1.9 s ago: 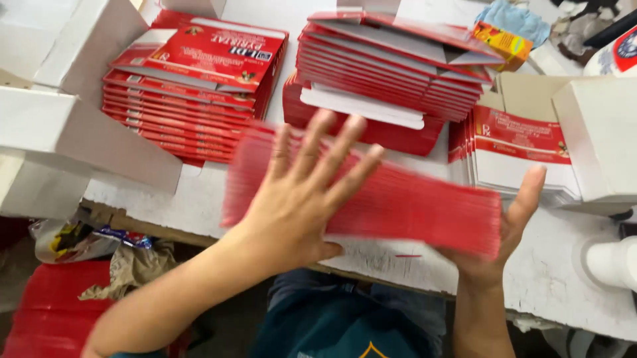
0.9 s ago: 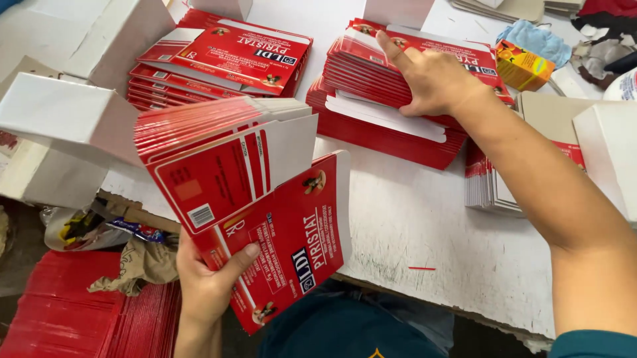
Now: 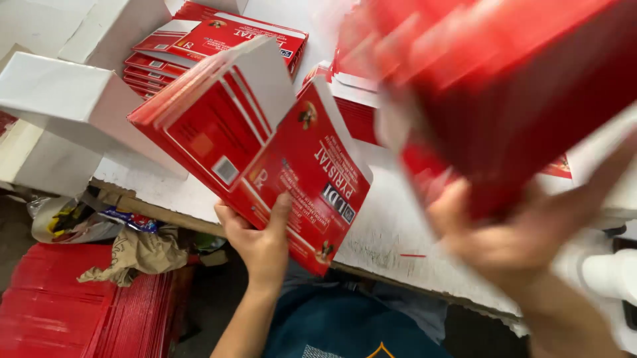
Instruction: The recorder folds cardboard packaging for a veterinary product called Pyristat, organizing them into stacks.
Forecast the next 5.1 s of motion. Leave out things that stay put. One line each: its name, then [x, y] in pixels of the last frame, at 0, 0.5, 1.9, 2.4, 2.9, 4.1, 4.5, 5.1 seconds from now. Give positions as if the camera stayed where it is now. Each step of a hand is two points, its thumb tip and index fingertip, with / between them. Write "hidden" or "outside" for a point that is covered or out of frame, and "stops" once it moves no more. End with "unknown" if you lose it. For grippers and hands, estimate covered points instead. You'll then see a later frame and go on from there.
stack of red Pyristat cartons: [264, 159] [215, 178] [352, 142] [335, 171] outside outside outside outside
stack of red Pyristat cartons: [488, 99] [237, 182] [335, 116] [316, 146] hidden hidden hidden hidden
left hand: [283, 199]/[244, 190] [295, 239]/[223, 206] [332, 241]/[253, 151] [304, 241]/[263, 181] outside outside outside outside
right hand: [445, 197]/[496, 134] [304, 252]/[321, 190] [426, 118]/[428, 95] [415, 149]/[414, 124] [389, 162]/[396, 136] [375, 189]/[377, 170] stops

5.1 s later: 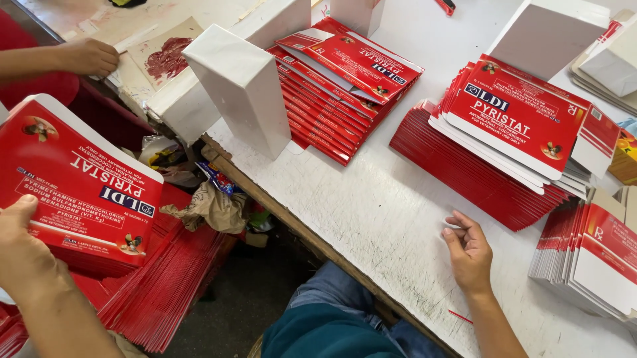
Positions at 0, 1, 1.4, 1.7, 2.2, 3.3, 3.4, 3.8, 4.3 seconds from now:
stack of red Pyristat cartons: [78, 189] [85, 175] [88, 159] [75, 114] hidden hidden hidden hidden hidden
stack of red Pyristat cartons: [340, 85] [340, 85] [340, 85] [340, 85] [340, 85] [352, 72] [351, 67] [351, 68] [376, 62]
left hand: [31, 202]/[22, 194] [39, 182]/[29, 169] [59, 166]/[28, 154] [37, 124]/[34, 121] [389, 87]/[385, 55] [337, 107]/[337, 98] [333, 104]/[336, 97] [331, 105]/[334, 98] [357, 121]/[325, 95]
right hand: [446, 231]/[453, 214] [447, 231]/[453, 213] [448, 230]/[455, 212] [448, 225]/[456, 208] [391, 170]/[392, 152] [357, 100]/[384, 100] [355, 100]/[396, 100] [350, 104]/[403, 96] [406, 87]/[449, 71]

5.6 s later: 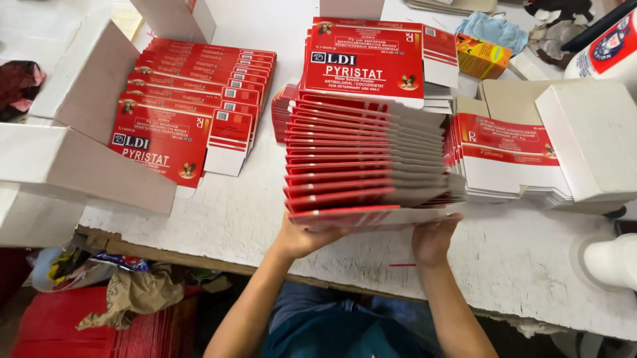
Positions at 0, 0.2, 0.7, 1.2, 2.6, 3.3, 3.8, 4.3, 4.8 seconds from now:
stack of red Pyristat cartons: [370, 164] [410, 190] [366, 202] [363, 208] [361, 233] [356, 243] [358, 231] [357, 222] [357, 214]
left hand: [348, 237]/[340, 195] [344, 209]/[334, 171] [318, 236]/[349, 151] [290, 240]/[242, 154] [283, 272]/[245, 189] [275, 278]/[247, 195] [278, 274]/[247, 197] stops
right hand: [462, 217]/[436, 184] [539, 217]/[522, 165] [430, 256]/[446, 160] [456, 263]/[472, 158] [433, 294]/[529, 207] [422, 295]/[515, 213] [419, 288]/[520, 216] [414, 279]/[524, 220] [417, 276]/[524, 216]

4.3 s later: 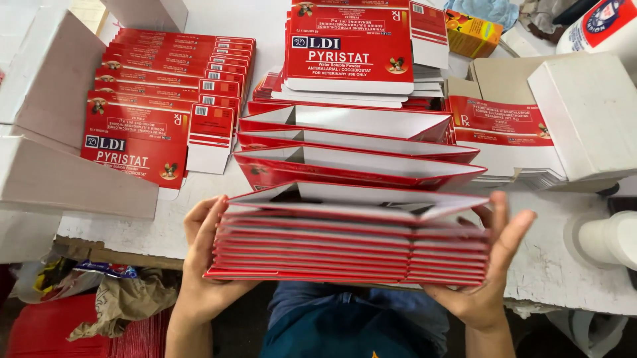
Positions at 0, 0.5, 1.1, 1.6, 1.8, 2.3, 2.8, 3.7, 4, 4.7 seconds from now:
stack of red Pyristat cartons: [350, 219] [350, 209] [352, 198] [351, 201] [349, 201] [352, 202] [351, 203] [345, 181] [360, 213] [335, 215]
left hand: [268, 275]/[224, 199] [271, 279]/[225, 202] [273, 268]/[224, 214] [273, 272]/[225, 207] [276, 273]/[226, 199] [277, 275]/[220, 218] [275, 277]/[216, 244] [277, 190]/[269, 178] [264, 247]/[253, 201] [334, 245]/[332, 194]
right hand: [414, 275]/[531, 210] [417, 272]/[532, 205] [425, 262]/[545, 238] [428, 267]/[546, 197] [417, 270]/[526, 190] [421, 267]/[545, 225] [424, 272]/[543, 246] [412, 183]/[482, 128] [439, 240]/[513, 160] [447, 225]/[475, 183]

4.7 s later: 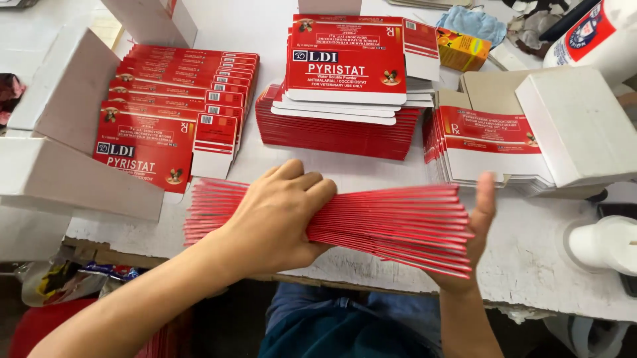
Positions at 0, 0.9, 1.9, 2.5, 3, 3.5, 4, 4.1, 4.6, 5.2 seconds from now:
stack of red Pyristat cartons: [333, 224] [356, 80] [362, 71] stops
stack of red Pyristat cartons: [177, 114] [177, 114] [159, 113] [146, 109] [158, 62] [297, 147] [409, 203] [420, 195] [441, 184] [430, 168]
left hand: [330, 246]/[328, 197] [349, 179]/[340, 153] [204, 139]/[180, 132] [196, 129]/[173, 117] [153, 146]/[133, 127] [154, 203]/[159, 139] [318, 231]/[325, 147] [336, 220]/[354, 147] [352, 206]/[386, 141] [330, 200]/[341, 130]
right hand: [439, 230]/[466, 192] [417, 81]/[450, 63] [168, 63]/[197, 44] [177, 104]/[203, 77] [187, 66]/[205, 15] [360, 201]/[343, 101] [411, 240]/[376, 141] [426, 244]/[411, 140] [475, 237]/[489, 132] [510, 241]/[528, 125]

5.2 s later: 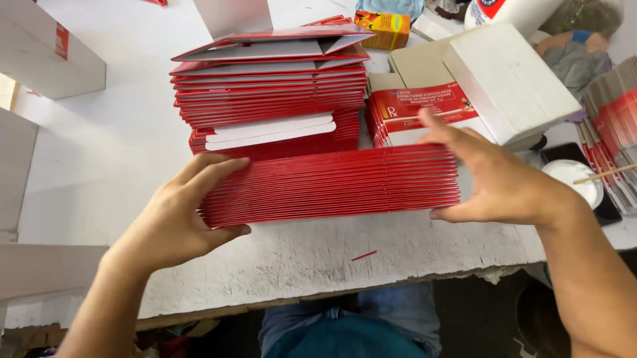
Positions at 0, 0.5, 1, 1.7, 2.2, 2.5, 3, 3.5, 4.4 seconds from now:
stack of red Pyristat cartons: [330, 185] [333, 214] [320, 242] [318, 252] [316, 246] [316, 246] [314, 245] [312, 240] [311, 237]
left hand: [248, 235]/[245, 157] [258, 260]/[201, 195] [249, 308]/[190, 215] [250, 314]/[187, 223] [246, 315]/[182, 230] [247, 314]/[182, 234] [249, 314]/[184, 238] [251, 312]/[183, 240] [248, 316]/[175, 241]
right hand: [438, 231]/[427, 114] [422, 253]/[497, 163] [403, 284]/[466, 166] [400, 298]/[476, 186] [396, 297]/[486, 198] [393, 296]/[488, 201] [399, 291]/[500, 194] [397, 286]/[484, 197] [391, 286]/[501, 219]

